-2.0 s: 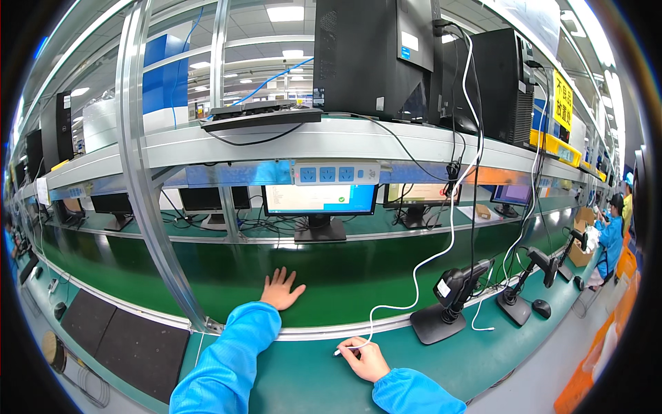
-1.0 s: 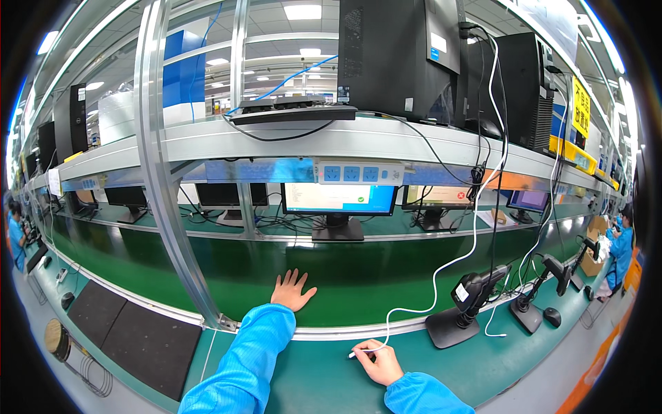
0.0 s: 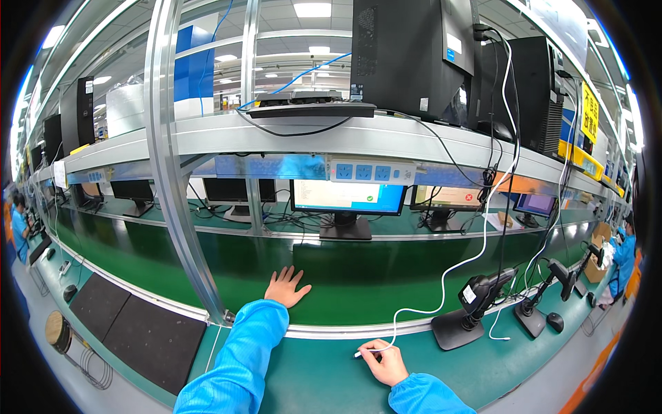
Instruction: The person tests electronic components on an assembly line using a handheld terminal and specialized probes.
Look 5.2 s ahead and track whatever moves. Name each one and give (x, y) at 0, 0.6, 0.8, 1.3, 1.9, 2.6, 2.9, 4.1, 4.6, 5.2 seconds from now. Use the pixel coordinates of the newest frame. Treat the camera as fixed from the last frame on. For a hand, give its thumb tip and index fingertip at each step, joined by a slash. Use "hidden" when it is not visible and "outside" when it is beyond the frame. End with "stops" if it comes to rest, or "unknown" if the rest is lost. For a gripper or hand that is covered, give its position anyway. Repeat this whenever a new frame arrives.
left hand: (310, 288)/(300, 271) (302, 287)/(294, 270) (299, 287)/(291, 270) (293, 288)/(286, 270) (285, 287)/(279, 270) (324, 302)/(324, 284) (357, 300)/(350, 283) (355, 297)/(345, 280) unknown

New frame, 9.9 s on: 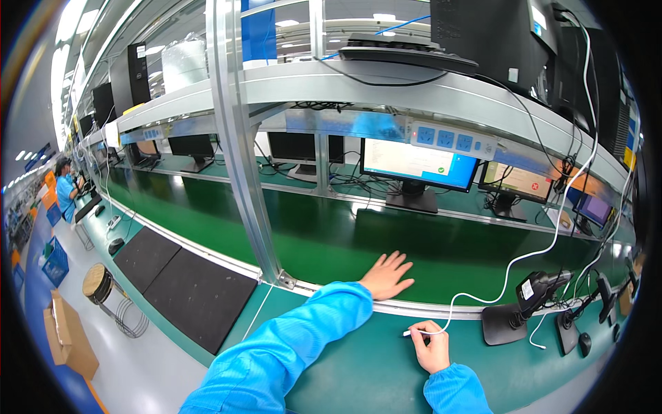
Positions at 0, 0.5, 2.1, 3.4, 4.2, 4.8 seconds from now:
left hand: (410, 283)/(408, 262) (412, 274)/(405, 255) (395, 271)/(389, 251) unknown

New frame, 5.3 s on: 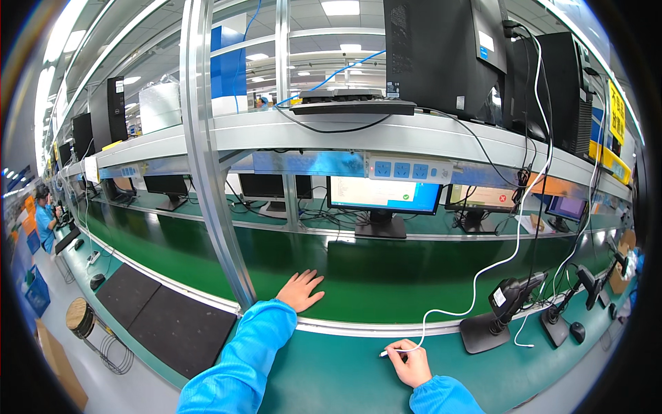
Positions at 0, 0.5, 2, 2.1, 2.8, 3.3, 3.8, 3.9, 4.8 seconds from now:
white USB cable: (517, 249) (515, 247) (485, 254) (489, 257) (507, 259) (514, 261) (523, 258) (527, 257) (517, 252)
white handheld payment terminal: hidden hidden (461, 367) (461, 367) (461, 367) (461, 367) (448, 371) (447, 369) (386, 367)
left hand: (322, 295)/(321, 277) (321, 294)/(323, 277) (363, 332)/(362, 310) (364, 330)/(363, 310) (395, 356)/(394, 357) (440, 392)/(440, 391) (444, 382)/(439, 383) (438, 380)/(437, 381) (368, 381)/(375, 370)
right hand: (388, 351)/(388, 350) (388, 349)/(388, 349) (375, 355)/(374, 353) (379, 354)/(378, 353) (360, 372)/(366, 372) (353, 412)/(361, 411) (385, 411)/(393, 405) (400, 406)/(405, 401) (400, 367)/(400, 361)

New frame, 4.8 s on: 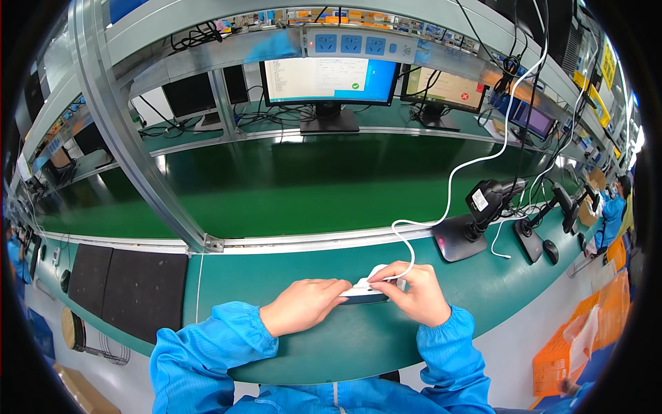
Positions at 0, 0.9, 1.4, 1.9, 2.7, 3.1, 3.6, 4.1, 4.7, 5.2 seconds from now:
white USB cable: (503, 150) (507, 153) (492, 152) (491, 151) (497, 147) (490, 150) (492, 153) (507, 159) (518, 164) (520, 167)
white handheld payment terminal: (362, 291) (352, 291) (355, 288) (386, 267) (433, 231) (394, 257) (376, 270) (372, 265) (379, 252) (382, 251)
left hand: (344, 302)/(348, 288) (339, 214)/(338, 213) (340, 218)/(337, 214) (340, 218)/(337, 214) (341, 218)/(339, 215) (340, 219)/(337, 216) (348, 226)/(348, 221) (347, 263)/(357, 266) (358, 313)/(366, 295) (360, 312)/(365, 304)
right hand: (377, 284)/(375, 277) (371, 297)/(369, 290) (339, 309)/(328, 289) (361, 276)/(363, 272) (416, 241)/(409, 226) (376, 271)/(370, 261) (356, 285)/(349, 278) (387, 276)/(392, 272) (386, 284)/(399, 284) (385, 291)/(399, 286)

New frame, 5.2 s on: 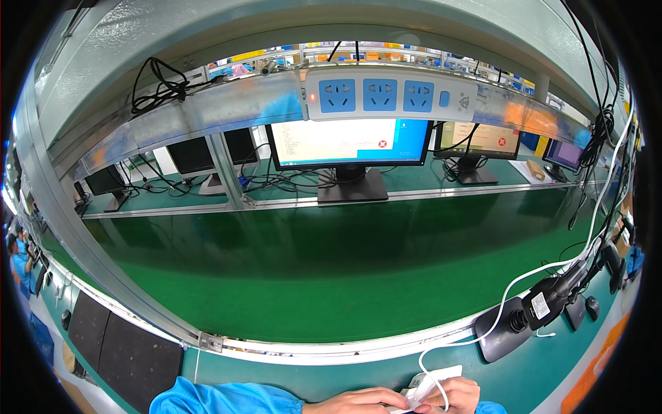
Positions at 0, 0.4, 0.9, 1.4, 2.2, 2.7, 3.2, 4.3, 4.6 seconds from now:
white USB cable: (585, 248) (586, 247) (586, 246) (575, 244) (557, 236) (566, 234) (560, 231) (551, 237) (545, 238)
left hand: outside outside outside outside outside outside outside outside outside/(379, 411)
right hand: (412, 409)/(429, 405) (411, 410)/(424, 404) (412, 409)/(423, 403) (409, 405)/(420, 400) (413, 394)/(419, 394) (450, 363)/(459, 369) (444, 347)/(448, 343) (443, 350)/(423, 351) (443, 350)/(420, 351)

